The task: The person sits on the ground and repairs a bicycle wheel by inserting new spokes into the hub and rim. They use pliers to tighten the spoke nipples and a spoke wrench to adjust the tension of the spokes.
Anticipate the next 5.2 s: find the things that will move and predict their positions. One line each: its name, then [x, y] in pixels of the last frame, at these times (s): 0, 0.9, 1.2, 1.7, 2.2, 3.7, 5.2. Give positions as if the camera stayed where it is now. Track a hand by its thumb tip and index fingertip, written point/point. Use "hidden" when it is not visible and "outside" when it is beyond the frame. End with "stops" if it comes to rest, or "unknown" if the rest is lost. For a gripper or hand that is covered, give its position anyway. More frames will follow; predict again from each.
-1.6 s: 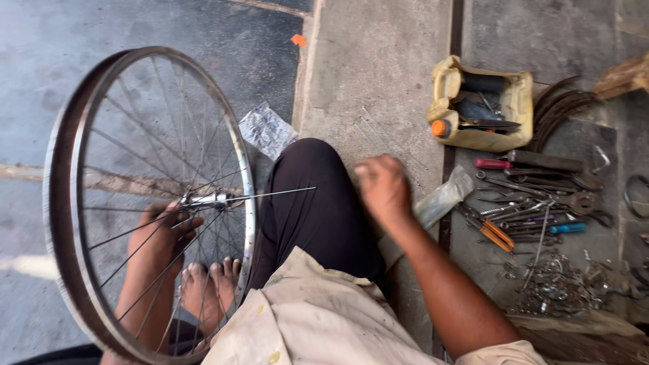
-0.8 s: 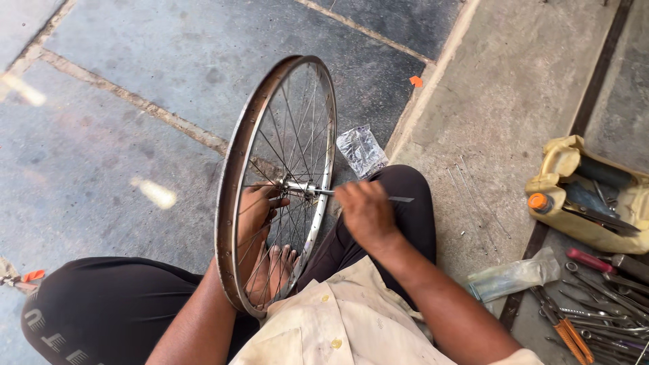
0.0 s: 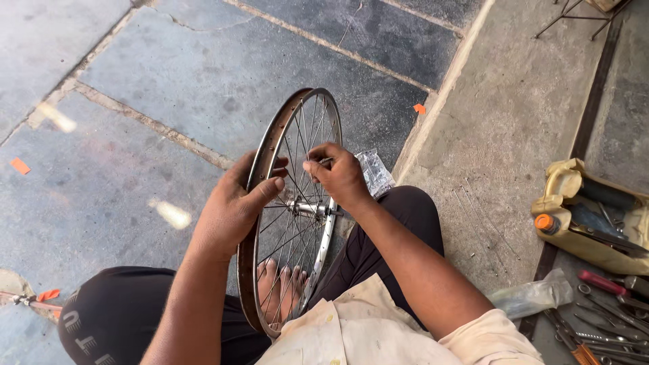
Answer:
bicycle wheel with rusty rim: [291, 208] [289, 201] [284, 199] [277, 211] [278, 214] [308, 183] [321, 191]
thin steel spoke: [322, 178] [316, 139] [293, 147] [283, 195] [281, 197] hidden hidden
left hand: [281, 179]/[278, 156] [279, 219]/[270, 204] [259, 215]/[246, 196] [251, 169]/[268, 152] [256, 171]/[271, 157] [297, 191]/[299, 172] [338, 189]/[342, 164]
right hand: [304, 165]/[308, 156] [310, 150]/[315, 142] [294, 169]/[295, 159] [281, 195]/[283, 184] [278, 207]/[283, 195] [476, 222]/[478, 217] [341, 157]/[345, 152]

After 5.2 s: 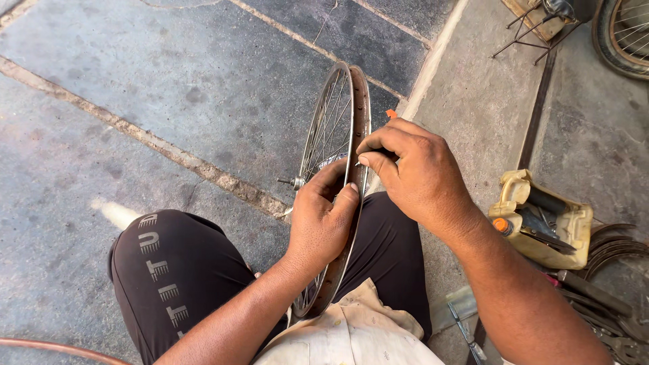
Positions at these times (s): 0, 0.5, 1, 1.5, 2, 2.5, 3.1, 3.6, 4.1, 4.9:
left hand: [353, 188]/[355, 162] [344, 185]/[351, 162] [338, 193]/[343, 171] [342, 192]/[348, 164] [336, 191]/[338, 166] [336, 190]/[338, 165] [335, 189]/[336, 168] [333, 189]/[335, 169] [333, 186]/[331, 163] [338, 172]/[340, 165]
right hand: [364, 154]/[367, 150] [351, 170]/[355, 161] [348, 178]/[356, 172] [345, 176]/[352, 163] [347, 176]/[351, 164] [345, 179]/[348, 162] [339, 179]/[348, 165] [335, 179]/[343, 168] [338, 175]/[343, 165] [344, 178]/[347, 167]

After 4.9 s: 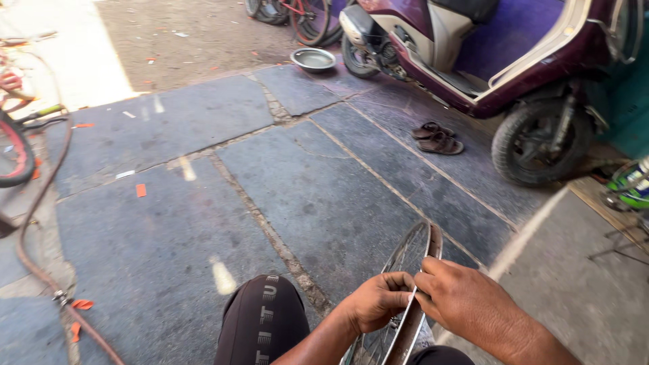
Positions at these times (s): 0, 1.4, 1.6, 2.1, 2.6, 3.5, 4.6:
bicycle wheel with rusty rim: [396, 304] [394, 313] [394, 313] [394, 312] [394, 314] [392, 311] [393, 323]
right hand: [421, 300]/[425, 291] [419, 306]/[411, 288] [418, 309]/[417, 289] [417, 306]/[425, 298] [415, 306]/[425, 297] [419, 302]/[425, 295] [445, 296]/[430, 265]

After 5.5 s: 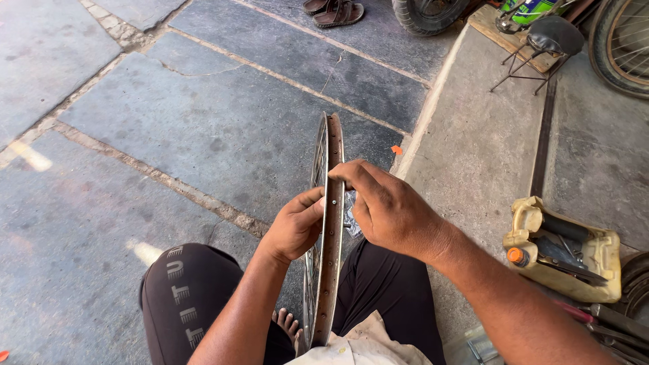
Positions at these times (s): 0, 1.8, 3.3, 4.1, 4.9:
bicycle wheel with rusty rim: [323, 233] hidden [281, 198] [276, 200] [322, 207]
small spoke nipple: [334, 202] hidden [228, 200] [226, 199] [269, 199]
yellow cut-open jerrycan toolbox: [563, 251] [546, 233] [558, 239] [575, 233] [575, 233]
right hand: [362, 195]/[337, 171] [567, 262]/[570, 261] [531, 280]/[546, 272] [540, 266]/[544, 261] [498, 222]/[492, 216]

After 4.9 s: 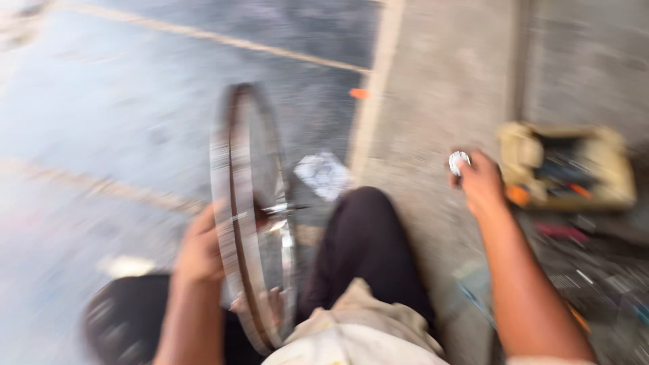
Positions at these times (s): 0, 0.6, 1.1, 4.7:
bicycle wheel with rusty rim: [253, 218] [242, 234] [249, 234] hidden
small spoke nipple: [199, 220] [236, 221] [242, 219] hidden
round metal spoke wrench: [459, 162] [306, 204] [290, 216] [393, 214]
left hand: [245, 220]/[254, 204] [229, 225]/[239, 209] [237, 219]/[247, 208] unknown
right hand: [462, 163]/[456, 158] [300, 214]/[298, 208] [280, 242]/[284, 222] [586, 259]/[592, 261]

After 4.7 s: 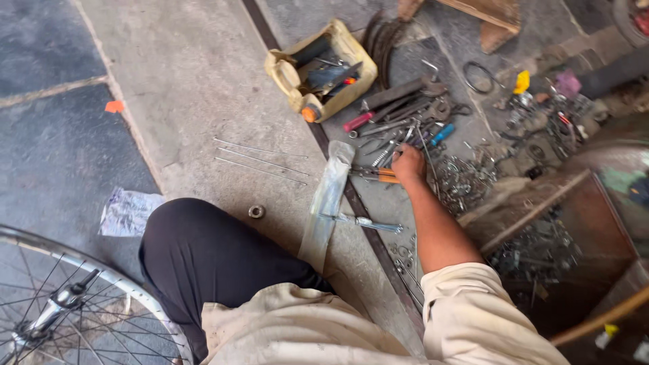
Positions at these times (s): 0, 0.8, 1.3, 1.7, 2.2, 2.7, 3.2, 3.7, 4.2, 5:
bicycle wheel with rusty rim: hidden [39, 340] outside outside outside outside outside outside outside outside
small spoke nipple: hidden outside outside [47, 338] [87, 303] hidden hidden hidden [48, 310] hidden
silver slip-joint pliers: [388, 153] hidden hidden [218, 195] [119, 265] [106, 278] [112, 270] [130, 249] [57, 277] outside
right hand: [394, 151]/[398, 149] [352, 129]/[357, 122] [345, 158]/[345, 156] [238, 210]/[217, 193] [165, 251]/[96, 249] [143, 266]/[89, 261] [143, 263]/[133, 237] [152, 244]/[151, 222] [81, 242]/[12, 259] outside

